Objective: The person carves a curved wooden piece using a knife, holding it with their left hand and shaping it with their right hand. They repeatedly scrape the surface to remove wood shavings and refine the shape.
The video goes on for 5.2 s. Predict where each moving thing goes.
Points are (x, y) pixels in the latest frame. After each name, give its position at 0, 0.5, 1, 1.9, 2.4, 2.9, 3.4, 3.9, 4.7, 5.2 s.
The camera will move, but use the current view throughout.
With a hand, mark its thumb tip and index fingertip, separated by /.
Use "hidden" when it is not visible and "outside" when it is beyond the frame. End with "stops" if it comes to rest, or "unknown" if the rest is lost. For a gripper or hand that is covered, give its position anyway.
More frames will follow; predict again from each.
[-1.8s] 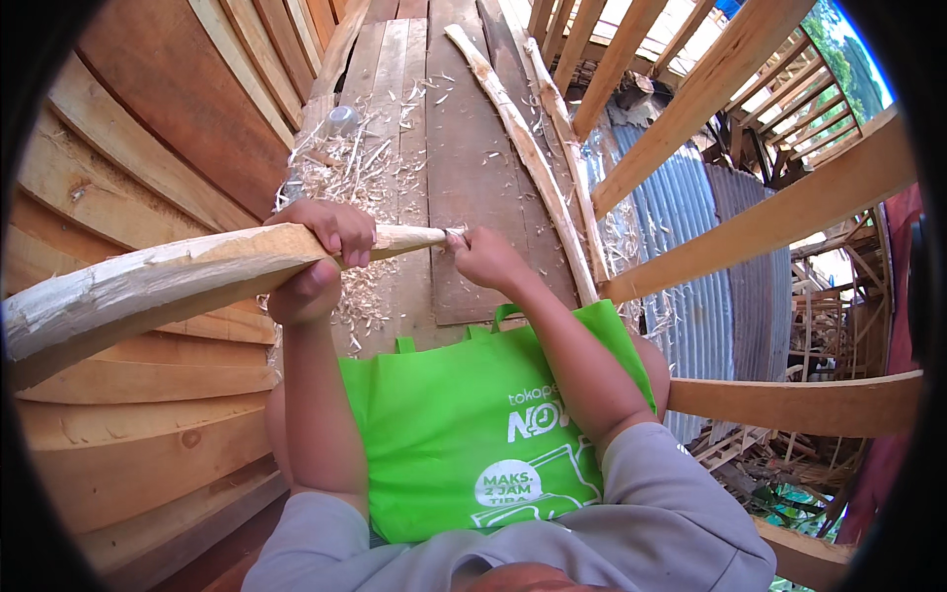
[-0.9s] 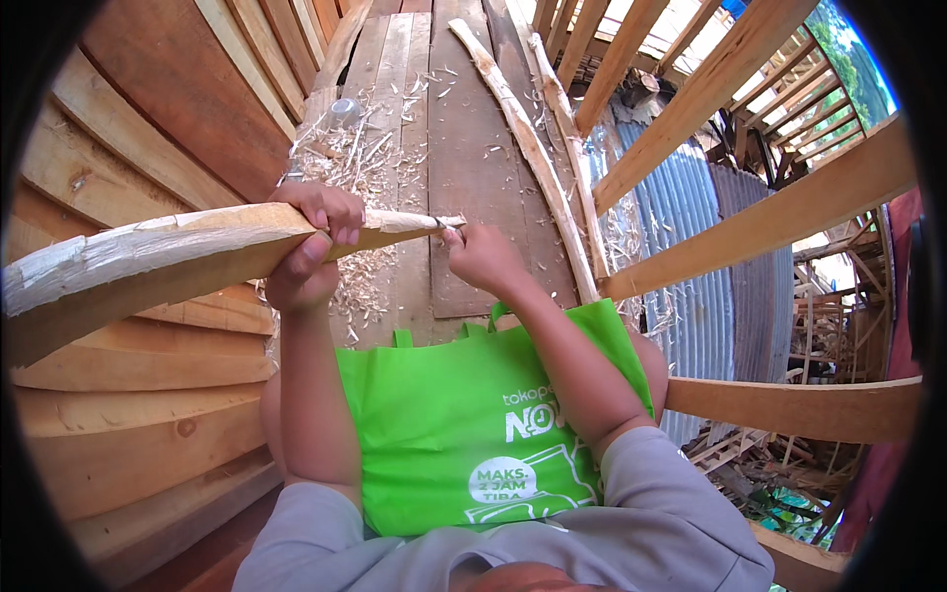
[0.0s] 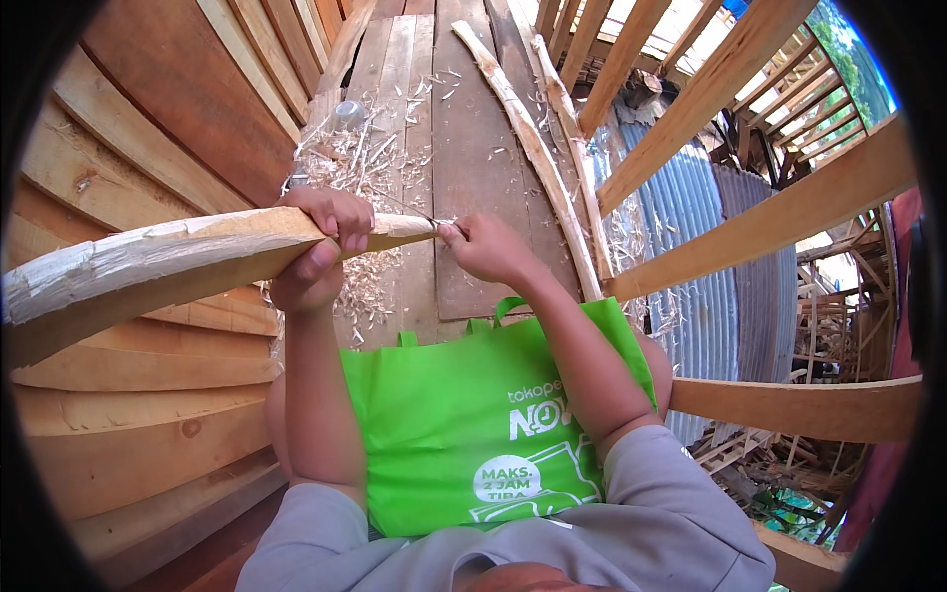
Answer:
curved wooden piece: (229, 246) (239, 244) (250, 254) (250, 239) (243, 237) (240, 240) (246, 237) (252, 226) (245, 231) (238, 230)
small carving knife: (434, 223) (455, 224) (479, 232) (459, 216) (461, 218) (469, 217) (438, 219) (461, 218) (456, 220) (488, 217)
left hand: (326, 253)/(326, 226) (333, 261)/(338, 234) (337, 267)/(344, 237) (335, 251)/(336, 226) (334, 248)/(335, 221) (338, 252)/(338, 226) (331, 243)/(330, 216) (331, 234)/(330, 208) stops
right hand: (458, 231)/(471, 246) (459, 234)/(476, 256) (489, 240)/(503, 254) (472, 230)/(481, 249) (476, 231)/(490, 251) (479, 232)/(489, 248) (456, 229)/(466, 249) (459, 227)/(469, 247) (464, 231)/(469, 243) (492, 230)/(502, 235)

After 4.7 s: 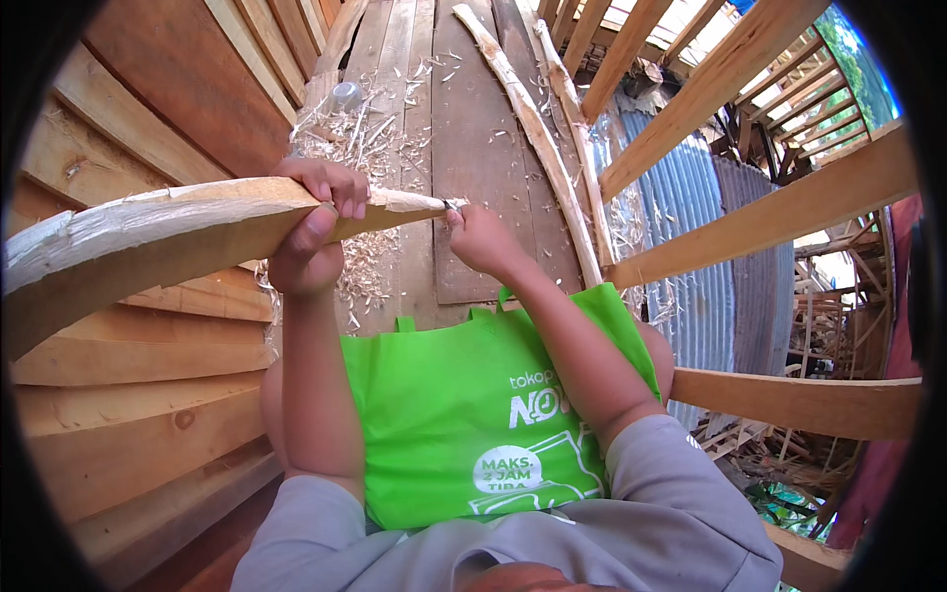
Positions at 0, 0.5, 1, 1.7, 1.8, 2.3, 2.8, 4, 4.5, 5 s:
curved wooden piece: (229, 218) (222, 217) (224, 220) (228, 223) (232, 223) (236, 219) (194, 203) (226, 167) (221, 174) (226, 199)
small carving knife: (447, 204) (480, 201) (452, 189) (439, 190) (467, 166) (478, 176) (435, 181) (417, 193) (422, 198) (393, 209)
right hand: (455, 215)/(461, 227) (484, 214)/(494, 219) (461, 201)/(464, 230) (455, 198)/(478, 230) (502, 167)/(506, 200) (481, 196)/(480, 209) (420, 222)/(436, 188) (425, 212)/(424, 230) (439, 216)/(433, 242) (434, 208)/(428, 238)

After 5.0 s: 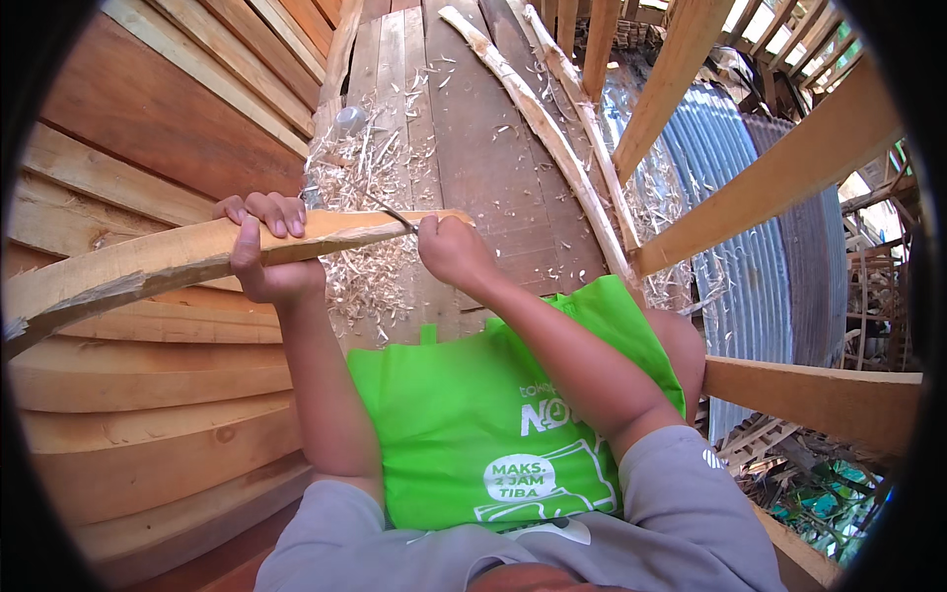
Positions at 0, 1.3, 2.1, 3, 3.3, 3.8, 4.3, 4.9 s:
curved wooden piece: (219, 249) (221, 255) (217, 252) (224, 260) (226, 262) (229, 259) (228, 264) (222, 271)
small carving knife: (404, 222) (424, 218) (447, 207) (452, 214) (431, 218) (461, 216) stops
left hand: (247, 217)/(249, 211) (245, 221)/(254, 221) (255, 215)/(261, 220) (255, 223)/(260, 223) stops
right hand: (442, 215)/(445, 245) (446, 221)/(453, 245) (472, 217)/(477, 242) (475, 219)/(480, 240) (456, 217)/(465, 239) (468, 217)/(479, 240) (473, 214)/(482, 241) (474, 224)/(479, 242)

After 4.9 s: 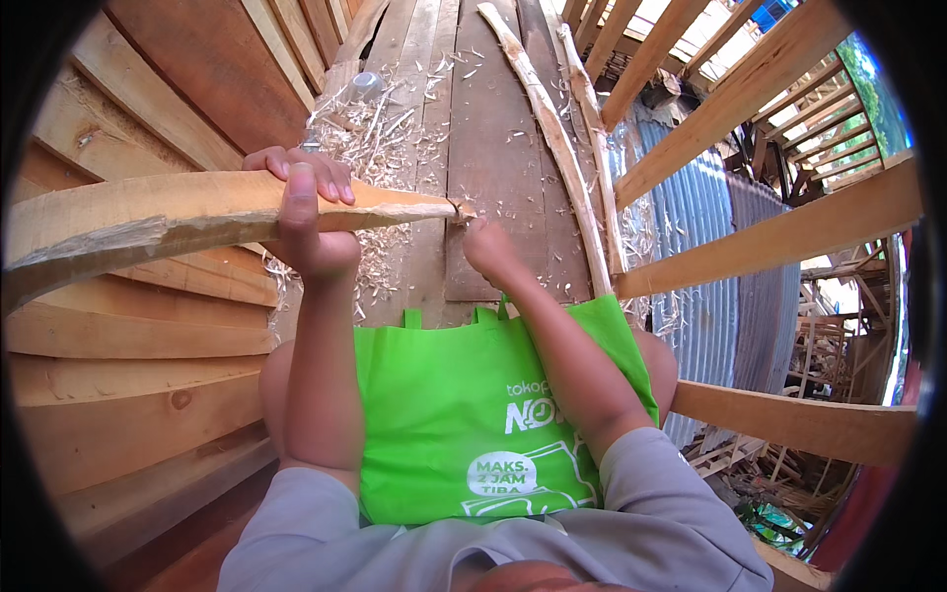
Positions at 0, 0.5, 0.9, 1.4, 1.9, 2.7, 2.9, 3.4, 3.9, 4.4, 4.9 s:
small carving knife: (457, 210) (443, 205) (455, 204) (488, 203) (461, 190) (603, 142) (514, 148) (420, 198) (440, 201) (453, 206) (449, 205)
left hand: (293, 173)/(292, 172) (299, 174)/(283, 172) (286, 171)/(284, 169) (303, 162)/(306, 159) (309, 165)/(305, 159) (308, 167)/(308, 161) (301, 163)/(302, 163) (288, 155)/(283, 168) (281, 145)/(307, 180) (274, 151)/(296, 182) (269, 147)/(303, 185)
right hand: (473, 219)/(470, 238) (469, 209)/(470, 237) (481, 204)/(492, 229) (491, 212)/(489, 234) (465, 201)/(477, 235) (586, 149)/(572, 174) (513, 174)/(512, 190) (453, 202)/(448, 232) (460, 204)/(454, 232) (473, 207)/(465, 237) (468, 203)/(458, 230)

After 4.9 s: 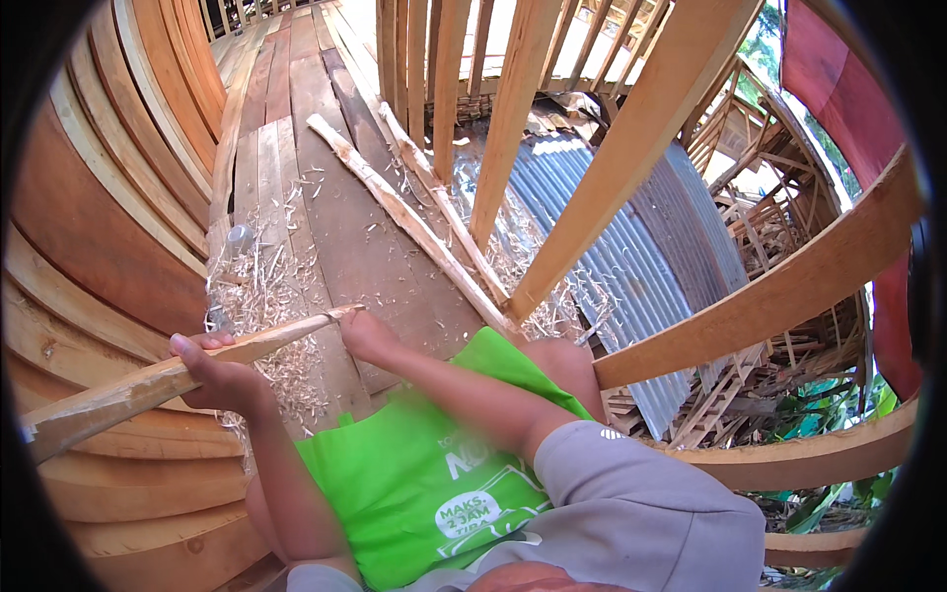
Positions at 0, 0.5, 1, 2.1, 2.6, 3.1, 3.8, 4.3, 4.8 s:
curved wooden piece: (178, 376) (167, 378) (154, 372) (146, 350) (135, 346) (131, 353) (114, 348) (126, 347) (142, 353)
small carving knife: (333, 318) (333, 316) (329, 330) (326, 324) (304, 322) (296, 325) (335, 324) (325, 319) (320, 325)
left hand: (172, 335)/(205, 352) (171, 334)/(204, 353) (169, 325)/(196, 345) (187, 302)/(176, 314) (187, 303)/(176, 311) (193, 307)/(182, 312) (204, 312)/(187, 317) (194, 307)/(188, 313) (193, 308)/(182, 314)
right hand: (345, 310)/(351, 335) (348, 312)/(354, 334) (331, 319)/(345, 341) (330, 326)/(347, 349) (316, 323)/(340, 345) (316, 322)/(335, 342) (341, 324)/(358, 347) (330, 326)/(349, 352) (324, 332)/(340, 352)

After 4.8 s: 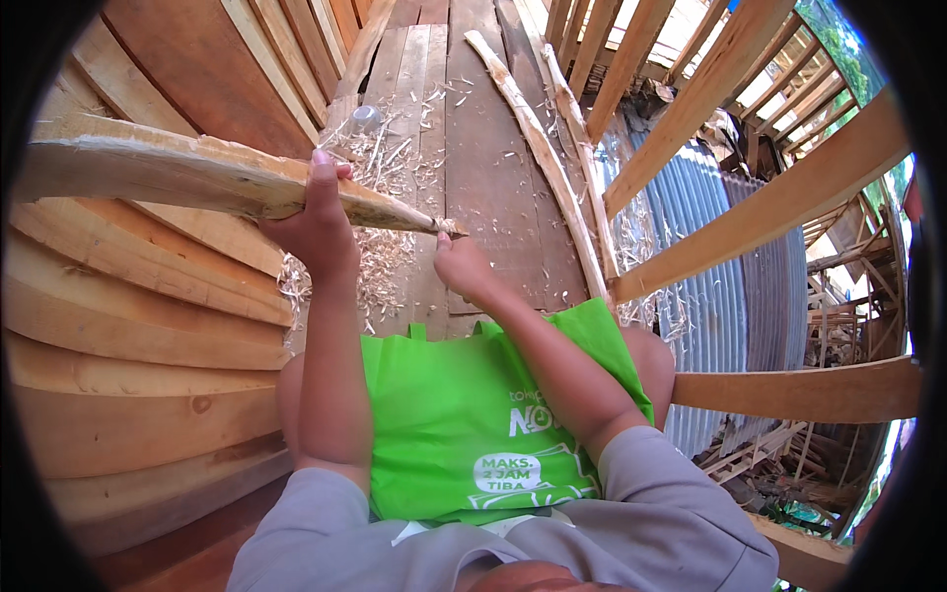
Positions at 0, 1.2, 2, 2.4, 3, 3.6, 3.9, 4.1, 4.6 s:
curved wooden piece: (240, 179) (253, 174) (244, 192) (246, 186) (252, 181) (263, 184) stops
small carving knife: (435, 225) (456, 228) (408, 215) (423, 220) (418, 213) (445, 215) (462, 209) (477, 202) (455, 216)
right hand: (438, 233)/(444, 259) (455, 231)/(465, 262) (431, 229)/(441, 258) (432, 229)/(446, 259) (435, 233)/(445, 253) (457, 237)/(466, 249) (474, 223)/(483, 226) (485, 222)/(482, 237) (453, 232)/(465, 256)

